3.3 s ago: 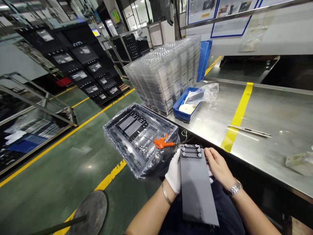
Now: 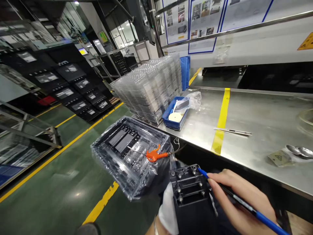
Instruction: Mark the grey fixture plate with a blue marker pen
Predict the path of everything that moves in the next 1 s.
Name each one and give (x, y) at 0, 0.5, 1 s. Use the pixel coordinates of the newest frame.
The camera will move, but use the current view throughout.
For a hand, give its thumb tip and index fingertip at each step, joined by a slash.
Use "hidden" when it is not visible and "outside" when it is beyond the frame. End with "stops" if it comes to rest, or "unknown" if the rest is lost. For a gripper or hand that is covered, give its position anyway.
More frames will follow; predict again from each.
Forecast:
blue marker pen: (240, 201) (237, 203) (225, 204)
right hand: (212, 186)/(210, 178) (213, 190)/(210, 182) (202, 193)/(199, 184)

